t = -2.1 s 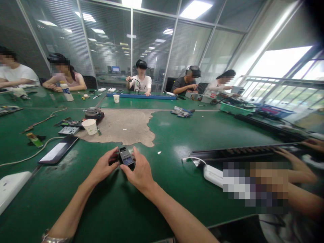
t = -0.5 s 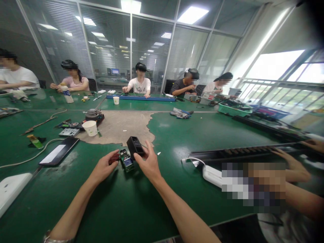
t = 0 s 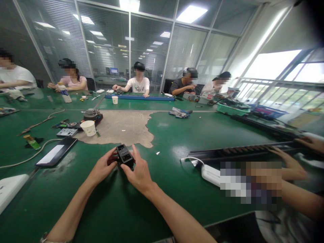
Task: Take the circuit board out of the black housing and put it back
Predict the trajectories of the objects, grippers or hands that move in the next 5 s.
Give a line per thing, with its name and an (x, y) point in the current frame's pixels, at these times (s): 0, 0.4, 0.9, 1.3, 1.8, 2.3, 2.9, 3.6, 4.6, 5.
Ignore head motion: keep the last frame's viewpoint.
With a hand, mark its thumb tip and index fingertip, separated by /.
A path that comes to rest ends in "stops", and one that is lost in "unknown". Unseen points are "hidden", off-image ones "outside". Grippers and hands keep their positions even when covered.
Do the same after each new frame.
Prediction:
black plastic housing: (125, 155) (125, 159) (129, 152) (138, 151) (138, 150) (128, 153) (126, 160) (136, 148) (133, 150) (126, 154)
right hand: (124, 166)/(133, 145) (122, 172)/(134, 147) (129, 162)/(138, 143) (138, 160)/(145, 142) (137, 157)/(145, 141) (128, 163)/(136, 143) (123, 173)/(133, 148) (134, 156)/(145, 139) (135, 159)/(143, 139) (130, 166)/(136, 142)

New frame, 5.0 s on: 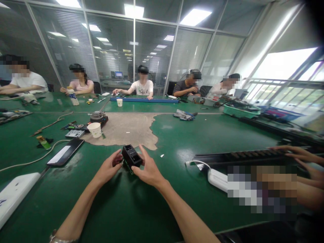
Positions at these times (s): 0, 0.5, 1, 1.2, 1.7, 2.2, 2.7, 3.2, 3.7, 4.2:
black plastic housing: (131, 156) (131, 161) (130, 159) (128, 162) (130, 160) (144, 154) (142, 152) (128, 155) (124, 158) (127, 160)
green circuit board with blue display: (129, 167) (129, 167) (129, 167) (129, 167) (129, 167) (130, 163) (129, 163) (122, 165) (126, 163) (128, 162)
left hand: (123, 163)/(122, 150) (123, 163)/(123, 150) (122, 164)/(123, 150) (122, 163)/(122, 149) (121, 162)/(120, 149) (129, 171)/(120, 147) (131, 173)/(119, 146) (126, 173)/(116, 145) (118, 168)/(116, 146) (120, 148)/(123, 148)
right hand: (134, 168)/(140, 144) (134, 172)/(138, 147) (131, 172)/(135, 150) (126, 174)/(135, 151) (128, 169)/(138, 150) (143, 160)/(153, 144) (143, 157)/(152, 143) (128, 161)/(138, 144) (122, 166)/(131, 146) (124, 171)/(133, 152)

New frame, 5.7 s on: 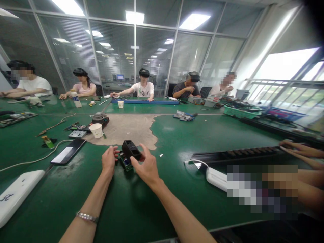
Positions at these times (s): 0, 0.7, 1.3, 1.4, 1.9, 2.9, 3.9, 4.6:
black plastic housing: (132, 151) (125, 155) (125, 161) (126, 160) (126, 160) (125, 164) (137, 156) (125, 156)
left hand: (113, 146)/(118, 148) (109, 147)/(114, 147) (115, 147)/(118, 147) (116, 146)/(119, 147) (111, 145)/(114, 147) (107, 150)/(114, 151) (109, 145)/(116, 152) (109, 145)/(116, 152)
right hand: (133, 158)/(141, 144) (127, 164)/(133, 148) (125, 172)/(133, 152) (127, 171)/(133, 152) (125, 171)/(134, 151) (125, 172)/(129, 157) (140, 161)/(141, 151) (129, 161)/(133, 148)

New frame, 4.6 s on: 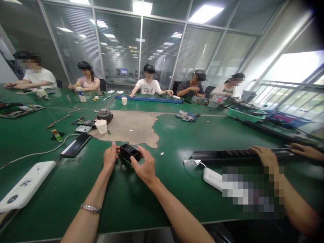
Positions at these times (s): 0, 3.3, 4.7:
black plastic housing: (130, 153) (125, 149) (137, 148)
right hand: (134, 158)/(138, 146) (125, 156)/(131, 144) (140, 153)/(141, 146)

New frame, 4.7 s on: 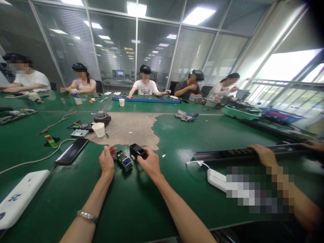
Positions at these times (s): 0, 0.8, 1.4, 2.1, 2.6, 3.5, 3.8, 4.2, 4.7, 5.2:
black plastic housing: (138, 152) (127, 154) (124, 160) (135, 148) (137, 154) (125, 157) (124, 161) (127, 151) (137, 153) (135, 151)
right hand: (141, 157)/(142, 150) (129, 159)/(133, 148) (123, 170)/(130, 152) (137, 156)/(143, 144) (138, 160)/(144, 148) (125, 166)/(130, 152) (124, 172)/(131, 153) (130, 162)/(135, 148) (139, 158)/(144, 148) (137, 157)/(142, 146)

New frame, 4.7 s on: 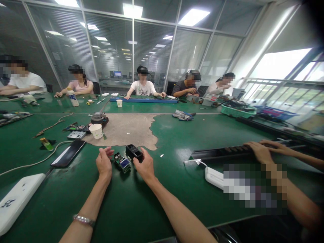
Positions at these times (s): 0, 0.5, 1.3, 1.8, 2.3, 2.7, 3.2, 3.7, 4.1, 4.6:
black plastic housing: (135, 153) (132, 151) (122, 160) (122, 162) (135, 152) (135, 154) (124, 155) (122, 163) (122, 159) (137, 151)
right hand: (137, 159)/(141, 148) (134, 158)/(139, 146) (122, 169)/(127, 154) (124, 172)/(127, 157) (138, 159)/(139, 149) (138, 162)/(141, 149) (127, 164)/(130, 151) (125, 171)/(128, 155) (126, 167)/(128, 155) (141, 157)/(142, 149)

